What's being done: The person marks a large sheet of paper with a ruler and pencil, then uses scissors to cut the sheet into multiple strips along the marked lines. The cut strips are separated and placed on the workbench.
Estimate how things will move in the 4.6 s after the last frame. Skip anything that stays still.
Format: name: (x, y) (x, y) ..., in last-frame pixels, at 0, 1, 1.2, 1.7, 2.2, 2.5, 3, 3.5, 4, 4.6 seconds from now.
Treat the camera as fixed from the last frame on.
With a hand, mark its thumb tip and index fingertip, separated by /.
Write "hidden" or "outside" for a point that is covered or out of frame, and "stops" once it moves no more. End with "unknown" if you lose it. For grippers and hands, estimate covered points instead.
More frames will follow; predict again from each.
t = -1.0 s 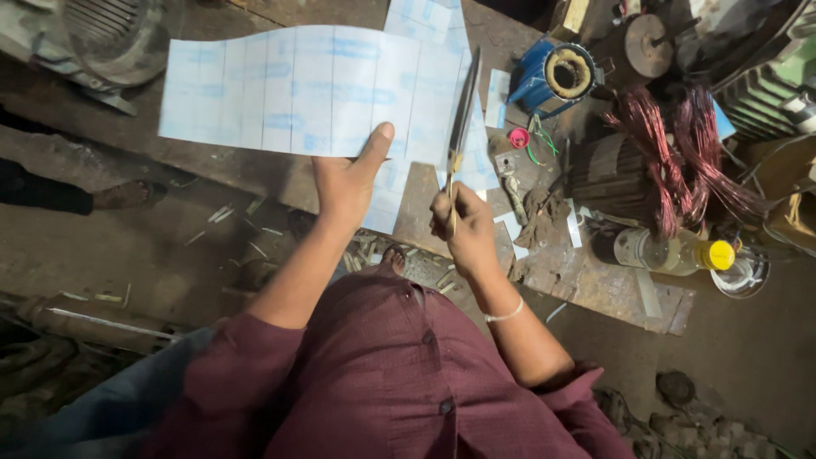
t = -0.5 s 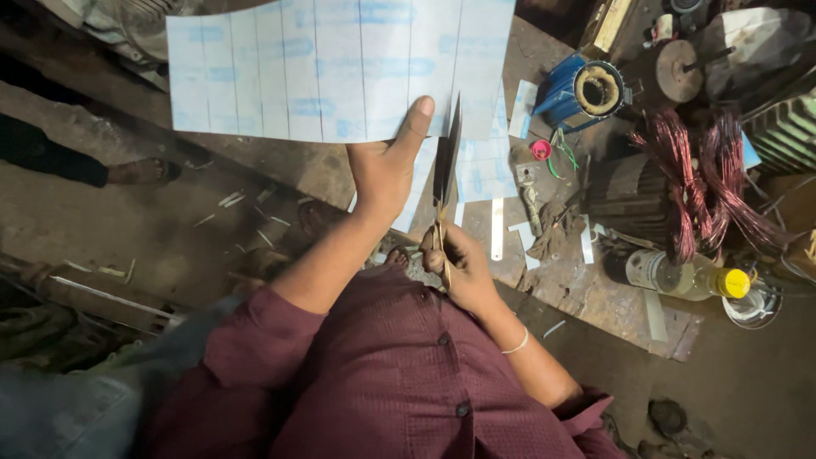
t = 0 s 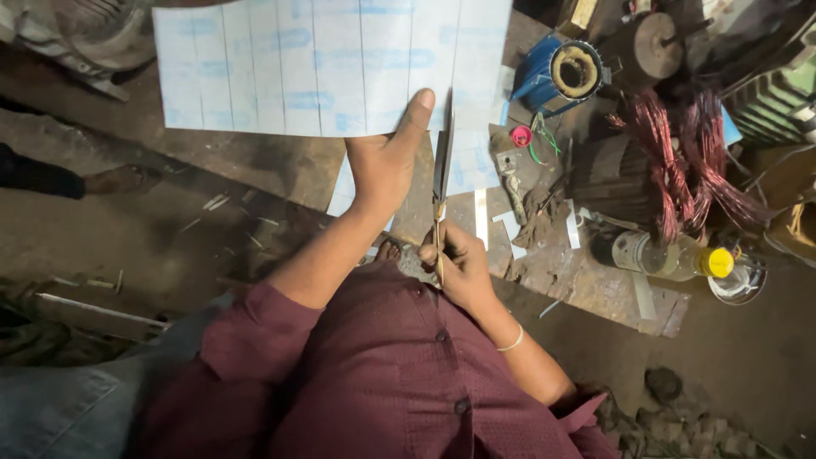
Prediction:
large metal scissors: (439, 204) (457, 169) (461, 171) (467, 163) (428, 209) (427, 209) (441, 201) (449, 188) (463, 175) (424, 216)
lined white and blue paper sheet: (334, 66) (380, 83) (372, 79) (310, 75) (314, 74) (314, 78) (337, 76) (295, 90) (316, 91) (311, 62)
white and blue paper strip: hidden (498, 106) (502, 108) (473, 165) (473, 165) (473, 165) (473, 165) (473, 165) hidden hidden
white and blue paper strip: hidden hidden hidden hidden hidden hidden hidden (490, 88) (502, 116) (469, 166)
left hand: (427, 99)/(418, 89) (450, 131)/(439, 125) (412, 117)/(407, 102) (412, 136)/(399, 112) (415, 117)/(403, 105) (417, 116)/(407, 104) (404, 122)/(390, 98) (414, 129)/(404, 113) (429, 145)/(418, 133) (399, 105)/(386, 81)
right hand: (420, 247)/(432, 255) (433, 208)/(438, 218) (436, 209)/(440, 218) (447, 199)/(443, 213) (414, 260)/(417, 257) (410, 259)/(419, 259) (424, 251)/(430, 252) (427, 231)/(441, 243) (440, 213)/(445, 226) (421, 268)/(416, 261)

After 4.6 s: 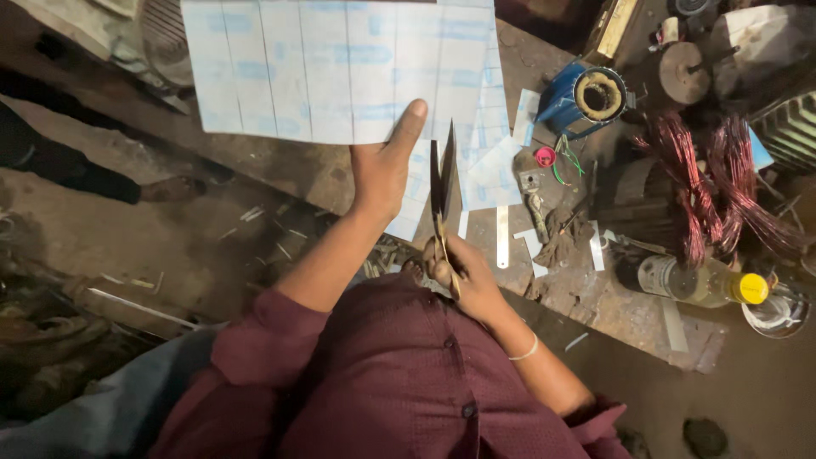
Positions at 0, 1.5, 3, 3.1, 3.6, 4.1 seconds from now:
large metal scissors: (440, 219) (452, 205) (434, 226) (433, 226) (436, 215) (448, 198)
lined white and blue paper sheet: (338, 70) (331, 104) (327, 85) (351, 86) (353, 91) (363, 105)
white and blue paper strip: hidden (493, 100) (467, 162) (467, 162) (467, 162) hidden
white and blue paper strip: hidden hidden hidden hidden (468, 78) (485, 103)
left hand: (418, 111)/(407, 89) (412, 136)/(399, 112) (394, 125)/(385, 105) (403, 127)/(398, 114) (404, 129)/(399, 112) (420, 145)/(411, 125)
right hand: (434, 270)/(431, 264) (438, 252)/(440, 252) (429, 273)/(423, 261) (423, 267)/(423, 262) (424, 263)/(429, 262) (436, 241)/(435, 241)

